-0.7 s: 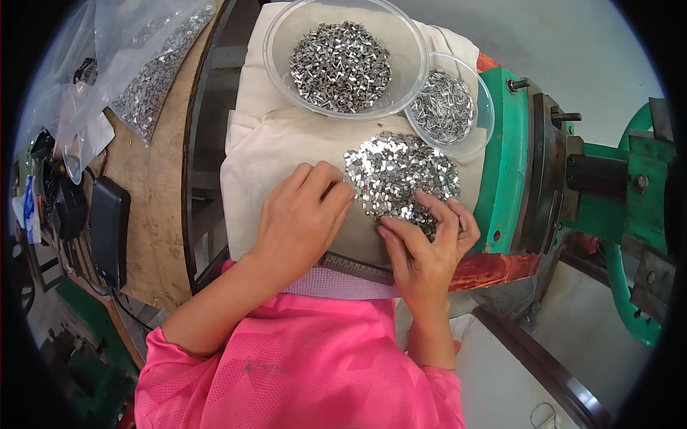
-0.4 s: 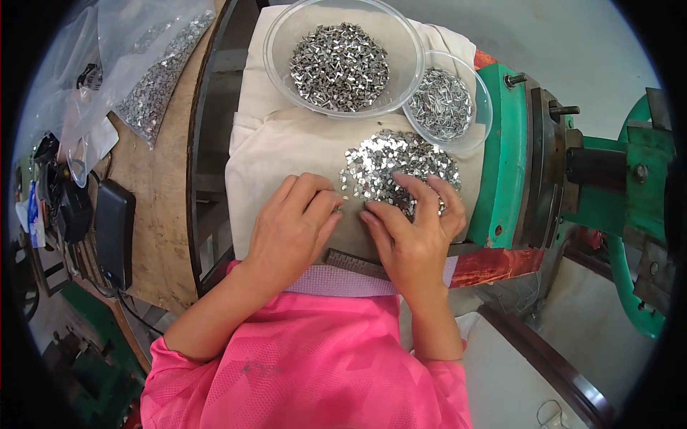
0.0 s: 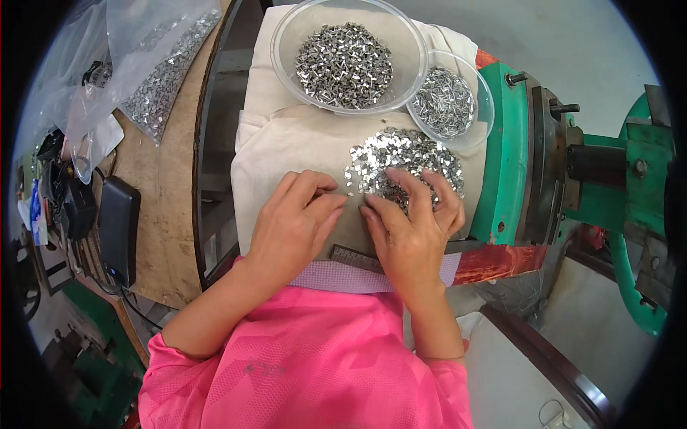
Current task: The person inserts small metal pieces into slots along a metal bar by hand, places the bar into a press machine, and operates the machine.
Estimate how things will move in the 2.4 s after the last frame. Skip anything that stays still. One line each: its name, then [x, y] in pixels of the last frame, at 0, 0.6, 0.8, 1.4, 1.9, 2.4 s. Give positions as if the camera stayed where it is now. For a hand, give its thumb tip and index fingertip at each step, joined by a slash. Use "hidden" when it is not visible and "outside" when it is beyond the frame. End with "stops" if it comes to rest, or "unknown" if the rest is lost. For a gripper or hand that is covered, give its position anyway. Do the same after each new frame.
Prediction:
left hand: [333, 214]/[334, 202] [327, 223]/[329, 216] [317, 241]/[320, 232] [324, 265]/[328, 256] [329, 267]/[329, 255] [332, 273]/[335, 250]
right hand: [370, 213]/[373, 207] [365, 231]/[367, 225] [362, 255]/[364, 250] [373, 222]/[375, 211] [369, 254]/[374, 246] [389, 310]/[395, 303]

